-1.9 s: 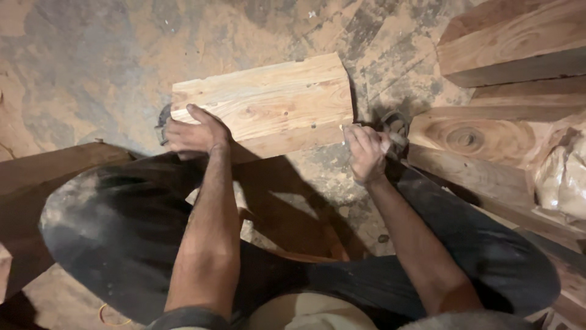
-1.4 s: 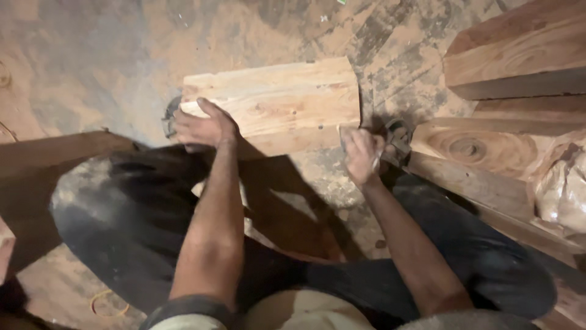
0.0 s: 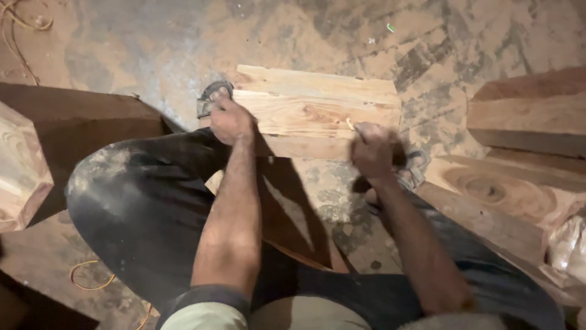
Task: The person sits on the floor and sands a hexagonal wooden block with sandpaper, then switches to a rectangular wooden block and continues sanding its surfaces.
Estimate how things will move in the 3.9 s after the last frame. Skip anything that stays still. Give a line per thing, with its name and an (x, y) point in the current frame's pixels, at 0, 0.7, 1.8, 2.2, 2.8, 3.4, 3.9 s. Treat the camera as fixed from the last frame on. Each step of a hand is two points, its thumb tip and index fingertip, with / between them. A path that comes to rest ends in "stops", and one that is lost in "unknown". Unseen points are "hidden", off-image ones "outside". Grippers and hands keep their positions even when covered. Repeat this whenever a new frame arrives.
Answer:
light faceted wooden block: (316, 113) (318, 107) (320, 103) (317, 101) (318, 105) (315, 114) (316, 116)
small dark sandpaper piece: (356, 129) (343, 129) (336, 128) (313, 111) (311, 123) (386, 116) (428, 121)
left hand: (218, 91)/(224, 100) (228, 88)/(232, 102) (229, 83)/(233, 99) (228, 82)/(232, 97) (227, 84)/(225, 96) (218, 87)/(224, 104) (217, 89)/(222, 105)
right hand: (357, 136)/(356, 126) (349, 131)/(340, 123) (336, 127)/(337, 132) (314, 113)/(311, 105) (316, 130)/(315, 125) (390, 117)/(388, 110) (429, 120)/(426, 114)

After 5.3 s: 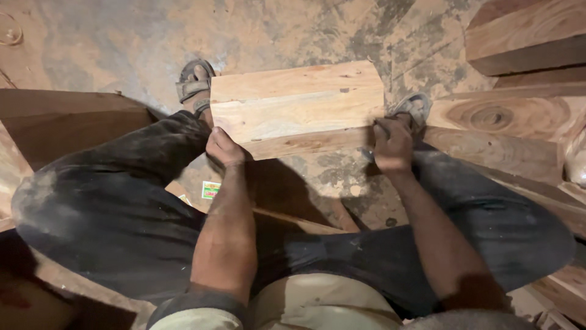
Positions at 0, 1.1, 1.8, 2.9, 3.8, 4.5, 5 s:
light faceted wooden block: (298, 109) (297, 107) (299, 107) (305, 101) (304, 92) (305, 65) (297, 73)
small dark sandpaper piece: (379, 124) (362, 132) (365, 130) (323, 132) (376, 104) (379, 102) (364, 109)
left hand: (215, 128)/(226, 129) (215, 121)/(225, 125) (217, 119)/(225, 122) (226, 116)/(226, 116) (221, 93)/(222, 99) (202, 75)/(226, 72) (211, 79)/(239, 79)
right hand: (378, 127)/(380, 121) (365, 147)/(363, 127) (368, 130)/(370, 127) (327, 134)/(327, 135) (371, 105)/(373, 103) (379, 100)/(378, 92) (365, 102)/(361, 96)

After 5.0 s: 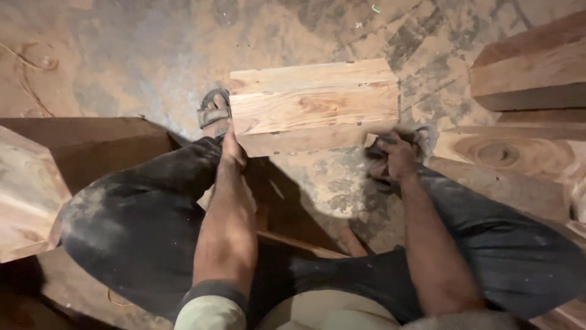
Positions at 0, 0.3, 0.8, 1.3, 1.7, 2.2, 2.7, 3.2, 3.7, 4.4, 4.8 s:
light faceted wooden block: (314, 106) (326, 125) (332, 135) (329, 133) (329, 127) (330, 126) (332, 127) (329, 126) (331, 127) stops
small dark sandpaper piece: (377, 141) (397, 140) (413, 149) (413, 148) (424, 144) (386, 148) (389, 144) (404, 150) (408, 147) (421, 139) (411, 136)
left hand: (233, 110)/(258, 109) (231, 103)/(261, 110) (244, 117)/(255, 127) (251, 109)/(255, 117) (249, 90)/(260, 109) (252, 92)/(255, 109) (253, 93)/(254, 103) (253, 94)/(257, 111) (254, 93)/(256, 106) stops
right hand: (379, 135)/(374, 129) (403, 131)/(400, 134) (409, 155)/(409, 142) (404, 160)/(410, 147) (432, 145)/(428, 138) (386, 159)/(387, 144) (375, 166)/(389, 141) (382, 164)/(403, 144) (404, 155)/(407, 139) (419, 146)/(418, 142) (404, 142)/(400, 146)

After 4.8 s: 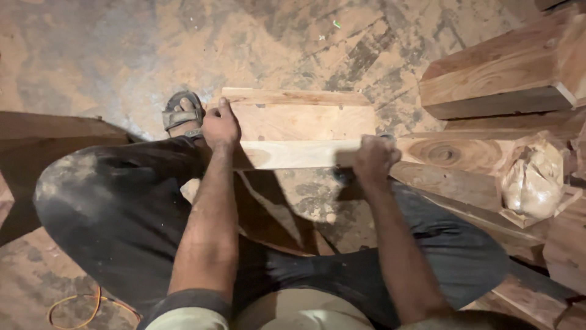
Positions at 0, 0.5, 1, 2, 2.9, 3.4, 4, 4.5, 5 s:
light faceted wooden block: (299, 128) (300, 128) (304, 125) (299, 105) (301, 105) (301, 105) (299, 106) (302, 103) (303, 101)
small dark sandpaper piece: (368, 140) (380, 141) (370, 139) (371, 135) (328, 127) (322, 133) (334, 129) (329, 121) (338, 128)
left hand: (223, 96)/(224, 111) (224, 95)/(224, 110) (220, 91)/(227, 94) (229, 82)/(221, 74) (208, 116)/(219, 119) (209, 114)/(220, 116) (209, 114)/(220, 118) (213, 115)/(223, 118) (212, 109)/(224, 116)
right hand: (362, 145)/(359, 149) (369, 145)/(370, 145) (358, 138)/(361, 138) (372, 131)/(369, 129) (330, 146)/(327, 127) (326, 144)/(322, 125) (333, 138)/(335, 124) (322, 123)/(322, 125) (339, 124)/(338, 121)

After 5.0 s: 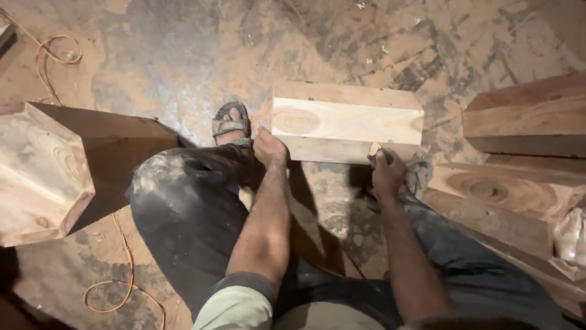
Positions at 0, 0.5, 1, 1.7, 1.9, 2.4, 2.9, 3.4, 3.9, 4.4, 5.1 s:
light faceted wooden block: (346, 123) (347, 112) (349, 108) (349, 110) (349, 110) (348, 110) (348, 111) (347, 112) (350, 108) (349, 104) (347, 98)
small dark sandpaper piece: (378, 153) (372, 129) (362, 122) (356, 127) (350, 125) (340, 138) (342, 116) (349, 120) (330, 115) (287, 111) (294, 105)
left hand: (259, 122)/(267, 130) (259, 109)/(267, 119) (263, 109)/(271, 118) (265, 109)/(272, 118) (266, 109)/(272, 118) (265, 110)/(271, 119) (265, 114)/(270, 121) (265, 114)/(270, 121) (266, 105)/(272, 111) (272, 106)/(280, 112) (273, 101)/(280, 108)
right hand: (380, 149)/(379, 146) (374, 132)/(375, 123) (366, 127)/(361, 115) (359, 139)/(355, 121) (351, 144)/(348, 121) (344, 144)/(342, 129) (340, 122)/(338, 111) (355, 120)/(355, 114) (329, 116)/(327, 110) (290, 117)/(282, 107) (302, 123)/(291, 105)

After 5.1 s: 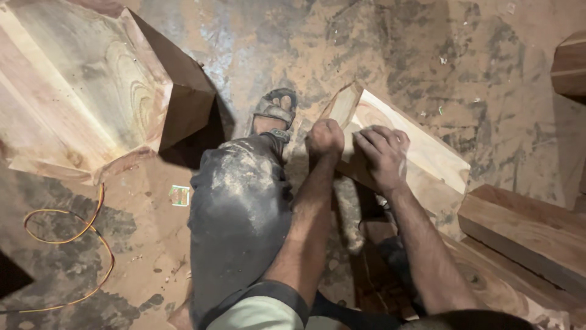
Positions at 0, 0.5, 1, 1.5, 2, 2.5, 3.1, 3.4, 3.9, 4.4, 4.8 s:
light faceted wooden block: (399, 148) (397, 151) (394, 151) (396, 152) (396, 152) (381, 168) (372, 164) (372, 163) (361, 173) (366, 174) (369, 177)
small dark sandpaper piece: (358, 137) (366, 126) (423, 168) (359, 124) (379, 139) (452, 229) (394, 223) (403, 216) (421, 217) (418, 215) (428, 218)
left hand: (330, 114)/(329, 122) (328, 115)/(328, 123) (327, 116)/(327, 124) (325, 116)/(326, 124) (325, 120)/(323, 124) (310, 137)/(313, 135) (310, 127)/(321, 128) (317, 124)/(326, 132) (303, 127)/(314, 133) (285, 145)/(292, 154) (290, 150)/(298, 157)
right hand: (356, 156)/(357, 136) (376, 136)/(361, 124) (428, 173)/(415, 163) (370, 132)/(355, 123) (387, 148)/(376, 138) (450, 229)/(449, 225) (395, 220)/(401, 207) (402, 212)/(401, 205) (425, 213)/(421, 205) (421, 211)/(421, 206) (430, 214)/(431, 210)

